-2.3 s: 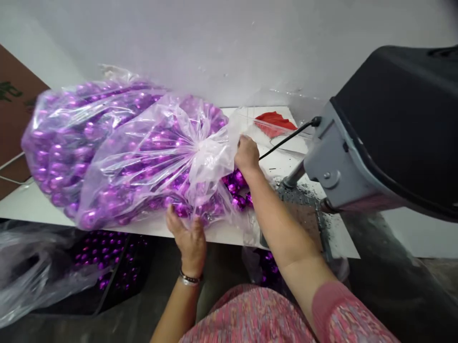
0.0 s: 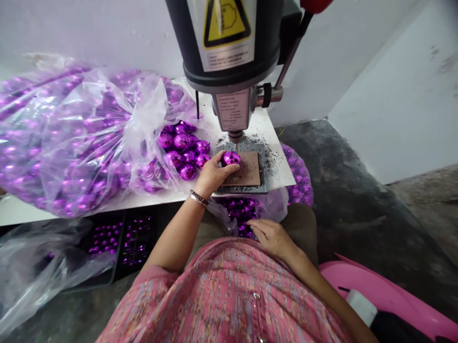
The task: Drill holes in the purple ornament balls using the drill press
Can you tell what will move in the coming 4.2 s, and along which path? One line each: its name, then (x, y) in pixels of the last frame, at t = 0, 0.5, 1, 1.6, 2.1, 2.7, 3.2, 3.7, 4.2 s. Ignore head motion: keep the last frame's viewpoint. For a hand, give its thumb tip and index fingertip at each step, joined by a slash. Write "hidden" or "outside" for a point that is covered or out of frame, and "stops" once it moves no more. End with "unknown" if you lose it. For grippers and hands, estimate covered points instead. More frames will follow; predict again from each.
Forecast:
drill press lever with red knob: (310, 11) (310, 11) (310, 11) (310, 11) (304, 48) (298, 88) (282, 117) (278, 126) (281, 130)
purple ornament ball: (231, 160) (239, 161) stops
left hand: (238, 165)/(232, 153) (242, 171)/(237, 150) (246, 168)/(237, 151) (248, 168)/(239, 155) stops
right hand: (248, 238)/(247, 223) (250, 239)/(249, 225) (250, 239)/(249, 227) (325, 97)/(305, 121) unknown

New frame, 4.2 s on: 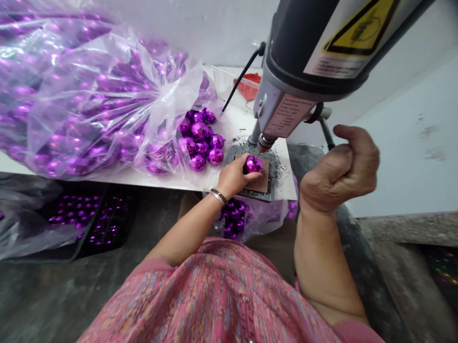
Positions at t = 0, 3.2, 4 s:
drill press lever with red knob: (332, 147) hidden (344, 143)
purple ornament ball: (215, 156) (252, 165) (252, 166)

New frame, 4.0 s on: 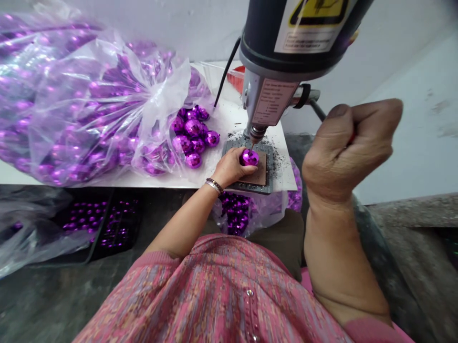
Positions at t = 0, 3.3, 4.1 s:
drill press lever with red knob: (331, 124) hidden (351, 91)
purple ornament ball: hidden (237, 157) (247, 158)
left hand: (254, 167)/(249, 156) (242, 164)/(239, 152) (251, 168)/(250, 151)

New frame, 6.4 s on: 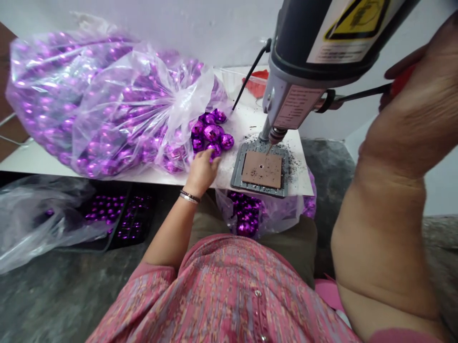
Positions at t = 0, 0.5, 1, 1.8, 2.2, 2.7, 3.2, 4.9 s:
drill press lever with red knob: (392, 87) (391, 91) (385, 94) (384, 99) (369, 119) (357, 130) (342, 135) (389, 94)
purple ornament ball: (214, 152) (219, 158) (250, 160) (263, 161) (263, 161) (264, 161) (264, 162) hidden
left hand: (220, 162)/(218, 154) (222, 161)/(219, 148) (253, 162)/(249, 150) (266, 169)/(266, 150) (267, 172)/(264, 152) (266, 171)/(265, 152) (268, 171)/(266, 154) (219, 165)/(212, 149)
right hand: outside/(430, 74) outside/(433, 79) (450, 22)/(435, 69) (455, 27)/(432, 76) (401, 90)/(379, 118) (374, 123)/(351, 138) (353, 140)/(338, 146) outside/(422, 92)

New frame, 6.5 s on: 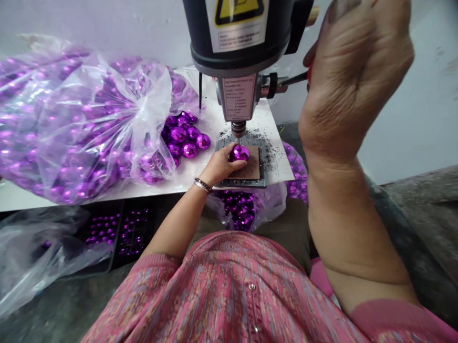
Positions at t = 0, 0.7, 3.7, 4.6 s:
purple ornament ball: (189, 150) (189, 150) (228, 157) (240, 155)
left hand: (244, 162)/(240, 148) (245, 164)/(241, 147) (232, 163)/(229, 150) (243, 165)/(242, 151)

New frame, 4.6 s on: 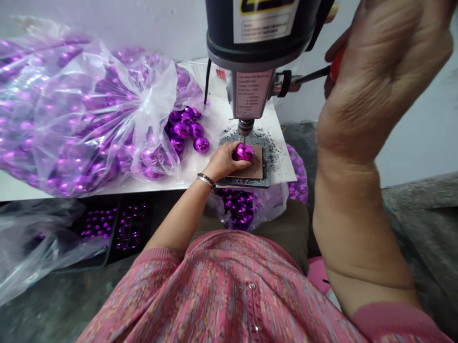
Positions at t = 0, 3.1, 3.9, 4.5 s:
purple ornament ball: (202, 145) (204, 152) (225, 157) (239, 152)
left hand: (246, 163)/(245, 150) (203, 140)/(211, 139) (235, 154)/(233, 149) (243, 160)/(239, 148)

